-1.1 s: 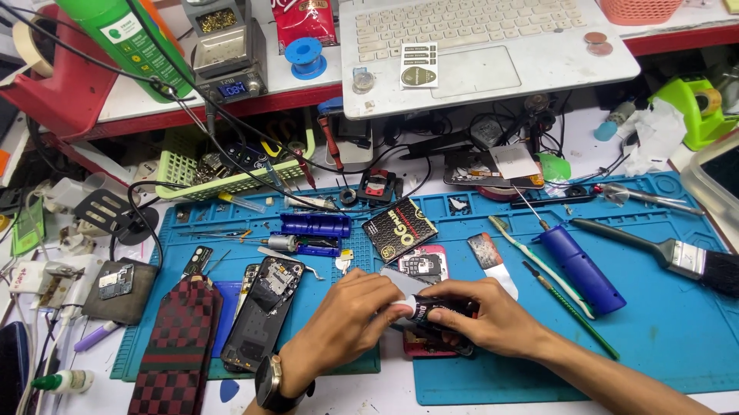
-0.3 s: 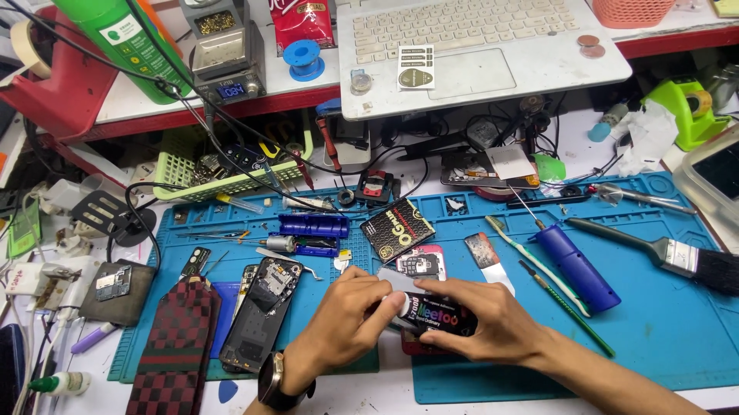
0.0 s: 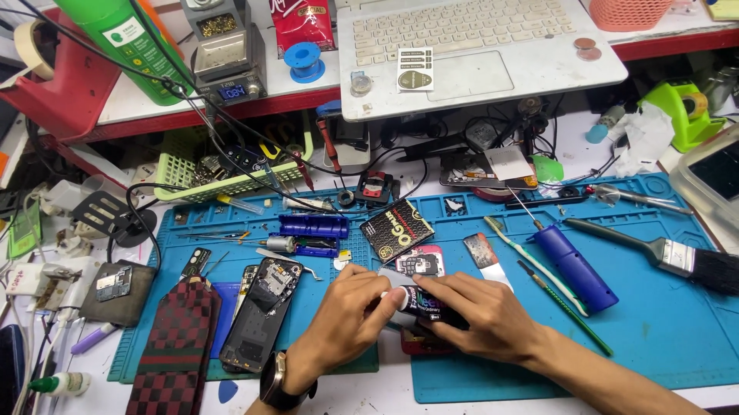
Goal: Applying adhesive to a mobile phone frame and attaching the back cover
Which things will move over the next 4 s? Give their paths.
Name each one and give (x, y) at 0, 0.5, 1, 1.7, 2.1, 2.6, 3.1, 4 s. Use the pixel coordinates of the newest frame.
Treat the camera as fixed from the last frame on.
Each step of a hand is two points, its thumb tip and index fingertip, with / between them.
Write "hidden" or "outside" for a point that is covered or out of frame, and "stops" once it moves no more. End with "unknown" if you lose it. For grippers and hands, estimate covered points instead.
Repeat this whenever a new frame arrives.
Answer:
black Meetoo adhesive tube: (430, 305) (432, 309) (444, 305) (447, 298) (449, 294) (467, 231) (471, 227) (483, 237)
grey phone back cover: (404, 288) (409, 292) (410, 296) (409, 299) (412, 304) (422, 307) stops
left hand: (401, 292)/(379, 312) (404, 301)/(384, 314) (408, 305)/(394, 306) (409, 303)/(394, 301) (411, 299)/(394, 300) (391, 272)/(390, 264) (389, 274)/(388, 269) (377, 264)/(372, 254)
right hand: (427, 319)/(419, 280) (435, 325)/(415, 288) (429, 325)/(425, 286) (428, 319)/(430, 279) (432, 310)/(430, 275) (459, 244)/(467, 207) (462, 241)/(462, 205) (461, 348)/(420, 269)

